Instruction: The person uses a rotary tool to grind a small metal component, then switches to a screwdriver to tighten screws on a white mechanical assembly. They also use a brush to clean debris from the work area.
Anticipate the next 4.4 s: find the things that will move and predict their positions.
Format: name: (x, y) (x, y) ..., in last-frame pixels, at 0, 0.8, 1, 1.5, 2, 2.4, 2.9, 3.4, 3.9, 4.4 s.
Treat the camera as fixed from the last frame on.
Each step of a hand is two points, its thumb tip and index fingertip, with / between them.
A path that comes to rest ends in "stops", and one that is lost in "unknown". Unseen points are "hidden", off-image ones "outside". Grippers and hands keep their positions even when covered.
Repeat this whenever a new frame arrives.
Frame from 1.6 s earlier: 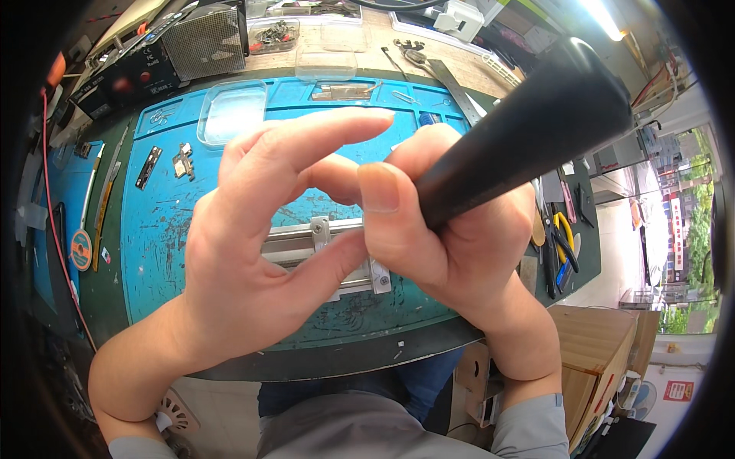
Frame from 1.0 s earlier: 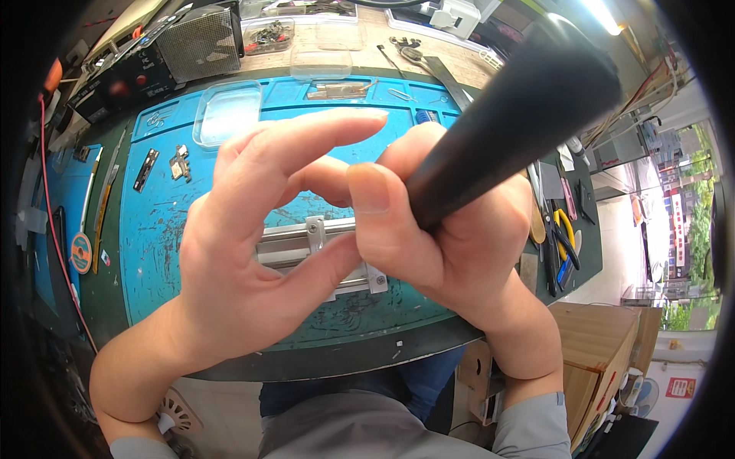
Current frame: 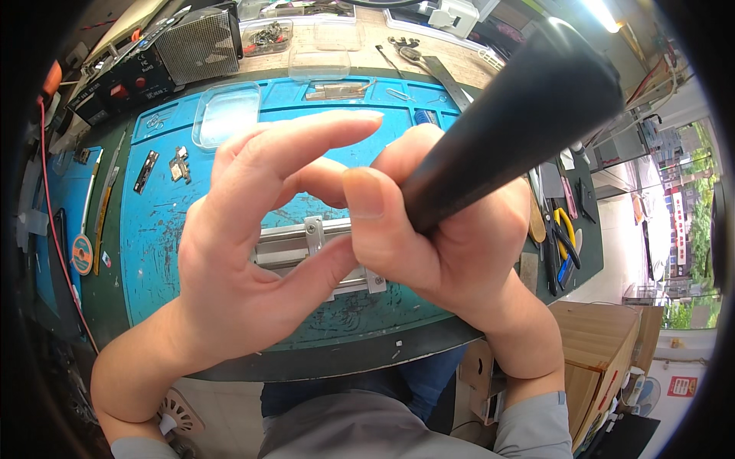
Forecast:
black rotary grinding pen: (471, 161) (542, 112) (523, 111) (499, 113) (477, 106) (461, 92) (482, 169) (434, 247) (440, 261) (436, 254)
left hand: (328, 245)/(349, 128) (215, 90)/(244, 29) (224, 99)/(247, 38) (201, 82)/(208, 23) (235, 145)/(238, 82) (201, 148)/(204, 88) (298, 329)/(307, 215) (406, 378)/(398, 349) (431, 341)/(425, 307) (433, 331)/(422, 293)
right hand: (340, 177)/(377, 200) (492, 71)/(472, 89) (479, 61)/(451, 58) (443, 80)/(443, 77) (434, 90)/(437, 81) (469, 85)/(442, 78) (499, 229)/(463, 133) (435, 255)/(412, 232) (440, 262)/(424, 233) (434, 261)/(421, 231)

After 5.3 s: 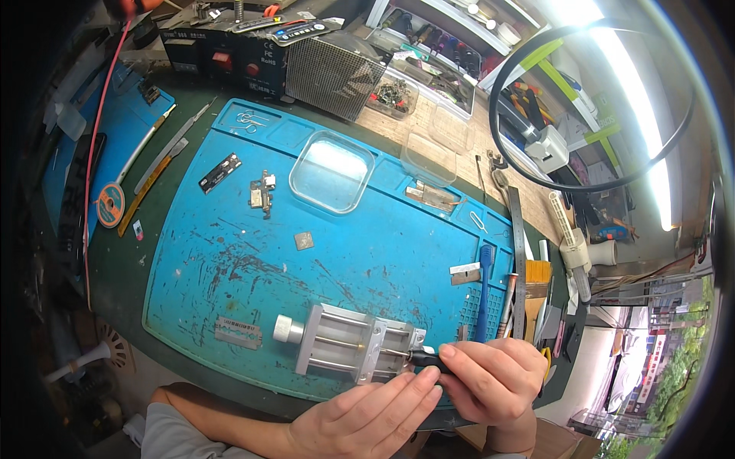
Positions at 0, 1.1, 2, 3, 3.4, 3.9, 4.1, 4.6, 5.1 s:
black rotary grinding pen: (450, 365) (441, 362) (439, 363) (438, 365) (437, 365) (437, 362) (437, 366) (507, 342) (555, 282)
right hand: (444, 365)/(446, 349) (443, 366)/(443, 348) (443, 367)/(443, 347) (441, 368)/(445, 349) (443, 369)/(443, 348) (441, 367)/(444, 345) (442, 370)/(445, 351) (491, 343)/(519, 319) (521, 293)/(565, 278)

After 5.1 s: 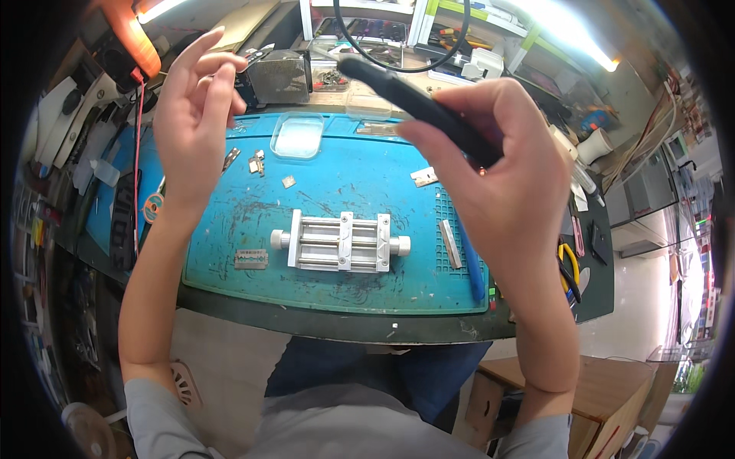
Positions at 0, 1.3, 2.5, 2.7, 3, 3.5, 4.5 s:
black rotary grinding pen: (425, 111) (219, 181) (227, 206) stops
blue toothbrush: (469, 247) (469, 247) (467, 211) (425, 246) (450, 209) (480, 153) (476, 171)
left hand: (225, 81)/(224, 38) (221, 166)/(245, 156) (215, 216)/(208, 177) (216, 216)/(204, 177) (217, 218)/(205, 178) (333, 306)/(345, 237) (297, 295)/(321, 222)
right hand: (412, 135)/(441, 109) (402, 263)/(422, 227) (486, 253)/(478, 221) (468, 261)/(450, 233) (470, 248)/(456, 216) (488, 181)/(490, 154) (491, 196)/(491, 175)

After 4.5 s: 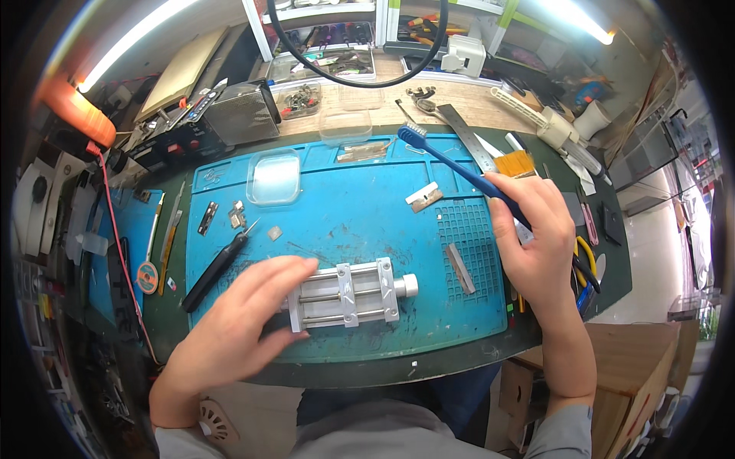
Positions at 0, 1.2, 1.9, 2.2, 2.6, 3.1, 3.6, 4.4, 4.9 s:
silver metal vise: (342, 296) (364, 327) (363, 327) (358, 328) (357, 328) (338, 305) (331, 305) stops
blue toothbrush: (477, 180) (430, 314) (456, 339) (487, 330) (545, 253) (510, 203) stops
small square gray chip: (274, 233) (274, 233) (274, 233) (274, 233) (274, 233) (274, 233) (279, 234) (319, 227) (327, 242)
left hand: (308, 345)/(317, 272) (345, 375)/(342, 359) (349, 378)/(329, 349) (330, 378)/(320, 369) (358, 373)/(319, 336) (327, 340)/(321, 281) (185, 245)/(167, 202) (319, 238)/(322, 219) (324, 257)/(327, 224)
right hand: (496, 206)/(494, 183) (491, 349)/(459, 323) (495, 362)/(472, 340) (513, 362)/(498, 337) (564, 306)/(564, 273) (369, 223)/(364, 209) (290, 227)/(296, 217) (340, 227)/(336, 207) (346, 247)/(343, 209)

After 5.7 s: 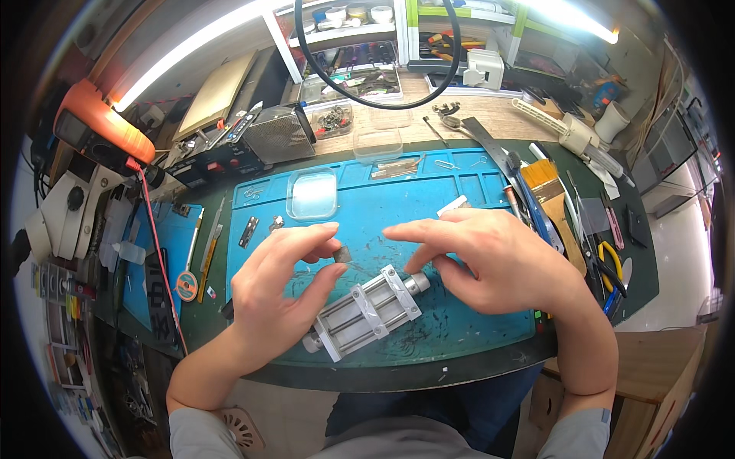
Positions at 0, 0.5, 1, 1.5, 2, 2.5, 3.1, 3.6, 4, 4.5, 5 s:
small square gray chip: (342, 255) (340, 256) (349, 265) (370, 285) (380, 283) stops
left hand: (336, 266)/(335, 225) (336, 270)/(335, 226) (342, 276)/(344, 233) (363, 300)/(369, 254) (376, 300)/(375, 233) (381, 301)/(381, 234) (384, 299)/(382, 238) (380, 293)/(377, 237) (378, 282)/(377, 233) stops
right hand: (444, 263)/(402, 230) (454, 262)/(404, 226) (465, 267)/(417, 227) (459, 267)/(422, 230) (468, 249)/(414, 214) (450, 271)/(429, 253) (452, 262)/(414, 224) (448, 264)/(417, 227) (452, 257)/(412, 232) (447, 275)/(417, 246) (447, 276)/(414, 248)

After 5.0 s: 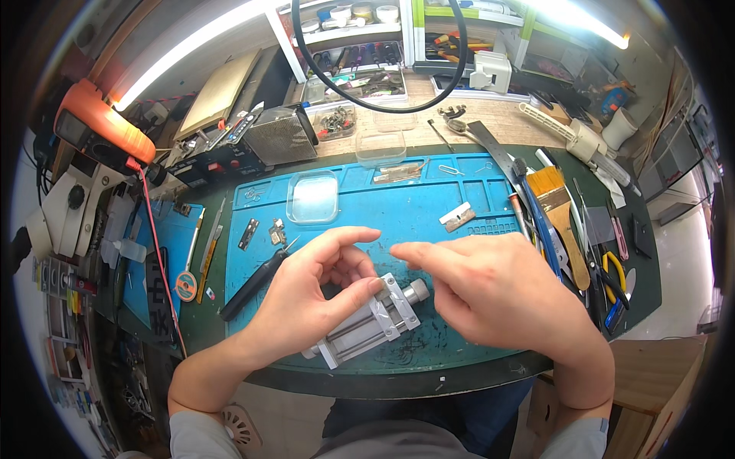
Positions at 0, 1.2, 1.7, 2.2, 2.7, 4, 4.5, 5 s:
left hand: (375, 287)/(377, 238) (371, 288)/(373, 238) (371, 292)/(375, 237) (371, 300)/(386, 244) (368, 299)/(392, 246) (369, 305)/(394, 252) (356, 298)/(382, 265) (357, 315)/(385, 297)
right hand: (448, 285)/(416, 256) (432, 299)/(444, 286) (431, 302)/(443, 284) (431, 302)/(441, 286) (431, 297)/(436, 282) (427, 302)/(438, 284) stops

